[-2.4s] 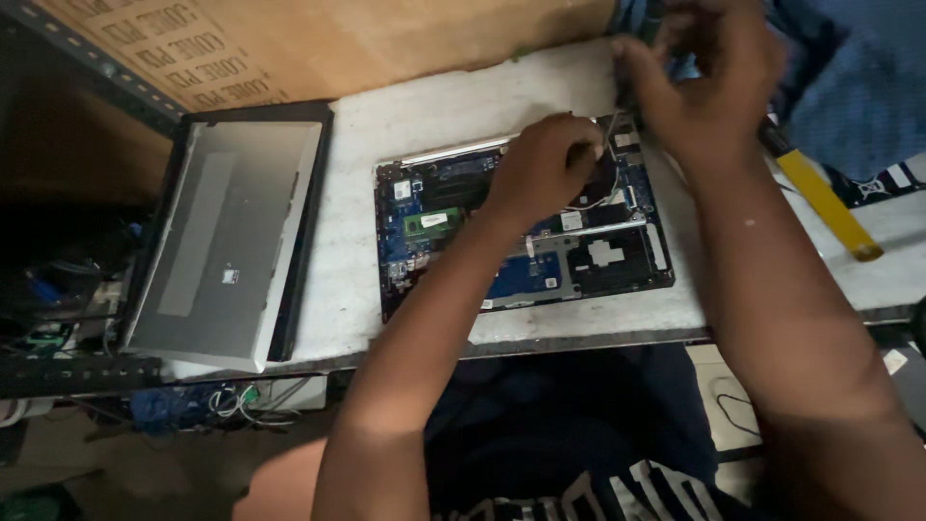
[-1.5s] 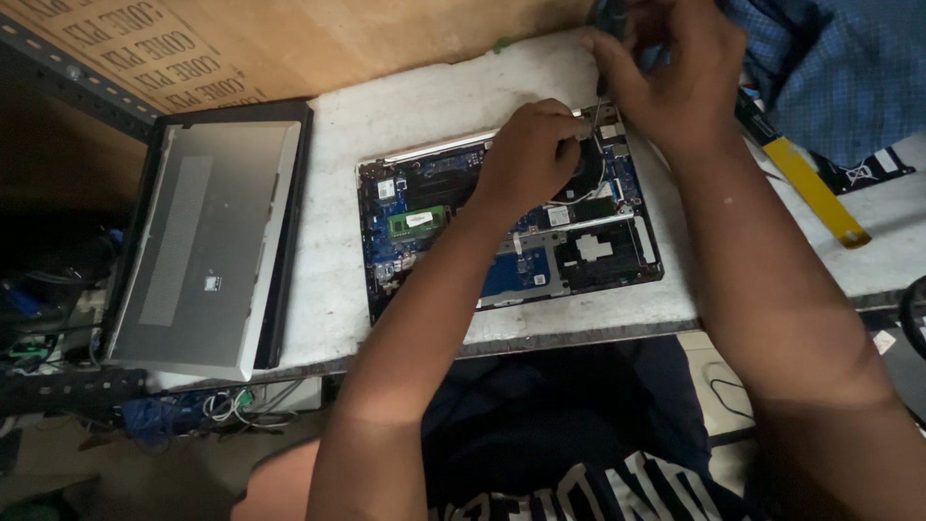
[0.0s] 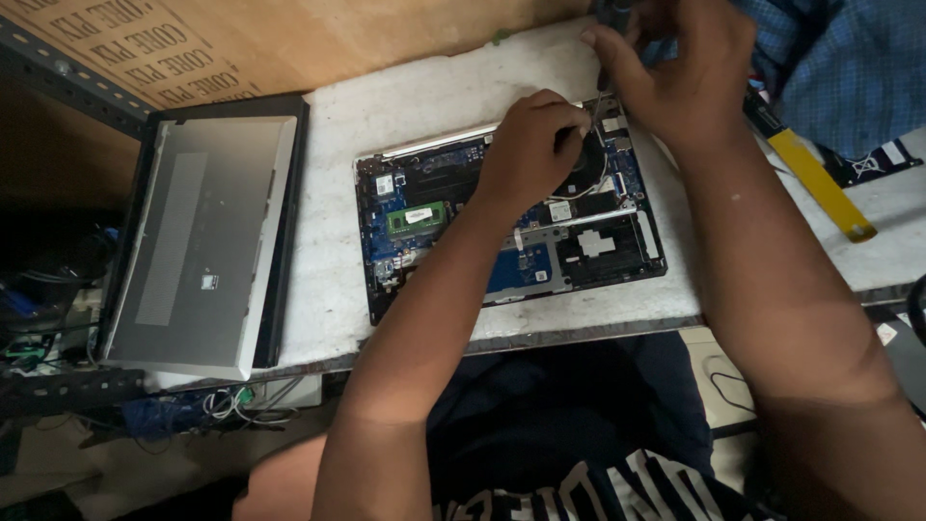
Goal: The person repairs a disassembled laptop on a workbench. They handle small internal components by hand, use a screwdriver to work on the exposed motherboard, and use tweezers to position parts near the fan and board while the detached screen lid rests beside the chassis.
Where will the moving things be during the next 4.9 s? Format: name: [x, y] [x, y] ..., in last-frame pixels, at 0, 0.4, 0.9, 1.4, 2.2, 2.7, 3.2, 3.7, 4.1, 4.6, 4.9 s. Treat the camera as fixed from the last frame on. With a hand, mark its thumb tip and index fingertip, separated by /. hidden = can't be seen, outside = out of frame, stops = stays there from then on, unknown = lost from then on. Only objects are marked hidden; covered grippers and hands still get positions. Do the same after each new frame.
dark-handled screwdriver: [603, 75] [604, 73] [602, 75] [599, 76] [593, 79] [593, 80] [581, 81] [580, 81] [591, 75] stops
left hand: [576, 137]/[584, 128] [578, 138]/[582, 130] [582, 138]/[576, 130] [576, 135]/[570, 129] [569, 137]/[564, 126] [570, 139]/[565, 130] [568, 139]/[566, 125] [570, 143]/[567, 130] [579, 135]/[586, 124] stops
right hand: [606, 38]/[638, 13] [607, 37]/[642, 16] [612, 35]/[645, 20] [612, 38]/[647, 19] [600, 49]/[641, 29] [596, 48]/[642, 26] [583, 62]/[606, 24] [564, 80]/[592, 44] [576, 69]/[606, 37] [579, 68]/[611, 42] [580, 68]/[614, 47]

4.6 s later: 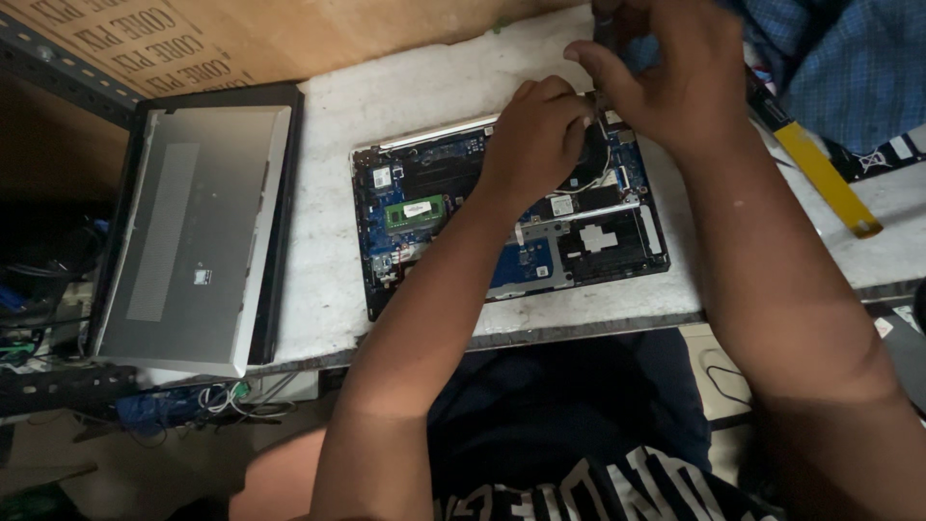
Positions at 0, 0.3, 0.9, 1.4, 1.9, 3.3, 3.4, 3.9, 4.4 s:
left hand: [580, 123]/[589, 114] [579, 126]/[588, 116] [581, 129]/[586, 119] [580, 126]/[583, 119] [582, 126]/[585, 118] [594, 113]/[598, 97] [596, 111]/[597, 98] [592, 108]/[589, 94] [582, 102]/[587, 74]
right hand: [584, 52]/[618, 24] [586, 53]/[622, 29] [593, 42]/[627, 18] [596, 40]/[630, 16] [599, 41]/[626, 4] [614, 56]/[628, 24] [616, 56]/[629, 26] [605, 59]/[624, 20] [599, 51]/[610, 18]

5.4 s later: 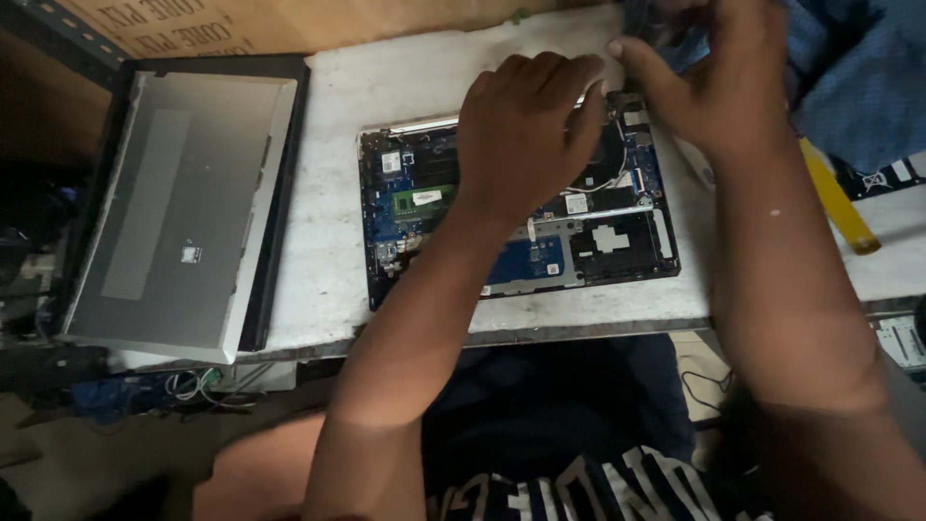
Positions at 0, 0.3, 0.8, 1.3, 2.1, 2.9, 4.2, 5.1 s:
dark-handled screwdriver: [634, 51] [630, 48] [648, 49] [642, 50] [616, 40] [614, 41] [655, 38] [654, 43]
left hand: [595, 86]/[593, 67] [593, 87]/[591, 67] [413, 32]/outside [345, 84]/[334, 56] [368, 87]/[364, 72] [376, 90]/[371, 80] [417, 110]/[411, 98] [421, 116]/[418, 106]
right hand: [628, 49]/[677, 18] [628, 44]/[677, 16] [638, 40]/[685, 12] [617, 45]/[664, 4] [607, 41]/[638, 10] [619, 40]/[651, 7] [675, 10]/outside [683, 23]/outside

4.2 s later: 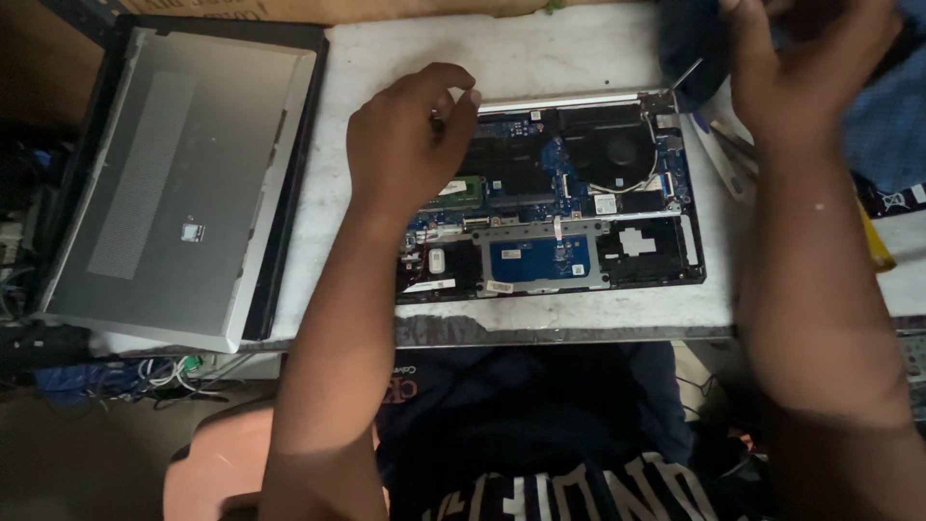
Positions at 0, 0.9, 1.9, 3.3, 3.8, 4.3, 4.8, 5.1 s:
left hand: [472, 99]/[466, 86] [474, 106]/[471, 95] [477, 108]/[471, 99] [475, 108]/[472, 101] [479, 106]/[473, 103] stops
right hand: [740, 15]/outside [748, 29]/outside [729, 35]/outside [713, 45]/[766, 3] [732, 36]/outside [731, 36]/outside [729, 12]/outside [736, 12]/outside

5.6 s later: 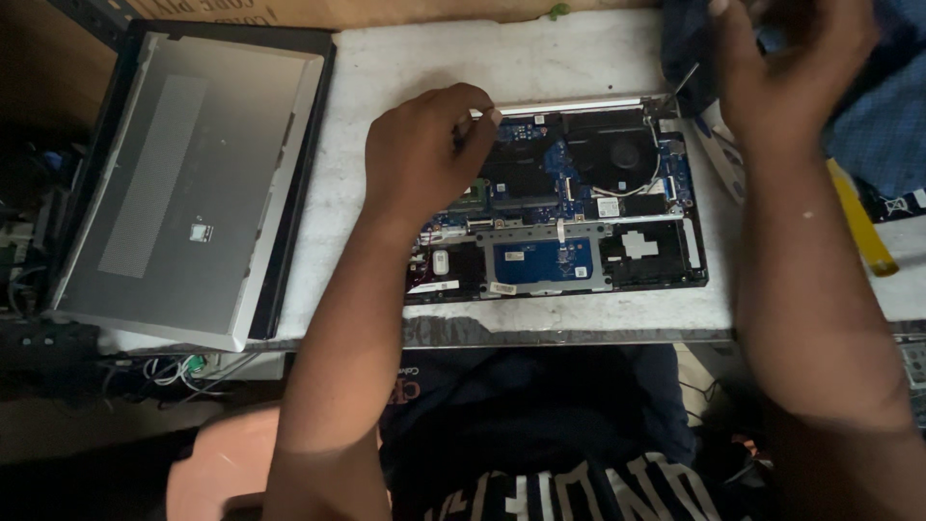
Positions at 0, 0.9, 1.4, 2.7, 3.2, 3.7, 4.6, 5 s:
dark-handled screwdriver: [713, 43] [718, 46] [713, 50] [717, 43] [669, 54] [612, 77] [712, 44] [715, 43]
tiny dark screw: hidden hidden hidden hidden [600, 113] [540, 147] hidden hidden
left hand: [493, 116]/[485, 111] [491, 118]/[483, 119] [495, 123]/[487, 120] [495, 124]/[487, 125] [515, 141]/[505, 118] [538, 161]/[530, 153] [331, 186]/[332, 186] [328, 184]/[327, 186]
right hand: [734, 17]/outside [750, 14]/outside [745, 25]/[776, 3] [756, 15]/outside [722, 19]/outside [655, 47]/outside [747, 27]/[785, 3] [753, 24]/[787, 8]

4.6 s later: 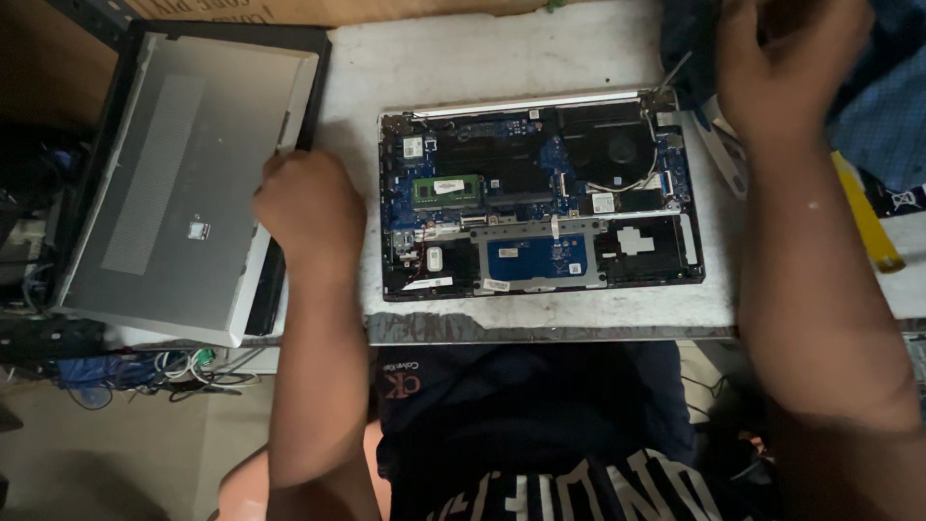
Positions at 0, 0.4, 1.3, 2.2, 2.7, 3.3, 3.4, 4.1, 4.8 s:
dark-handled screwdriver: [705, 36] [707, 34] [698, 38] [688, 36] stops
left hand: [321, 184]/[322, 184] [318, 182]/[317, 184] [369, 133]/[364, 119] [441, 104]/[447, 86] [450, 102]/[453, 95] [459, 102]/[460, 102] stops
right hand: [740, 18]/outside [746, 14]/outside [722, 17]/outside outside [725, 4]/outside [702, 0]/outside [695, 9]/outside [707, 8]/[710, 2] outside/[709, 12]

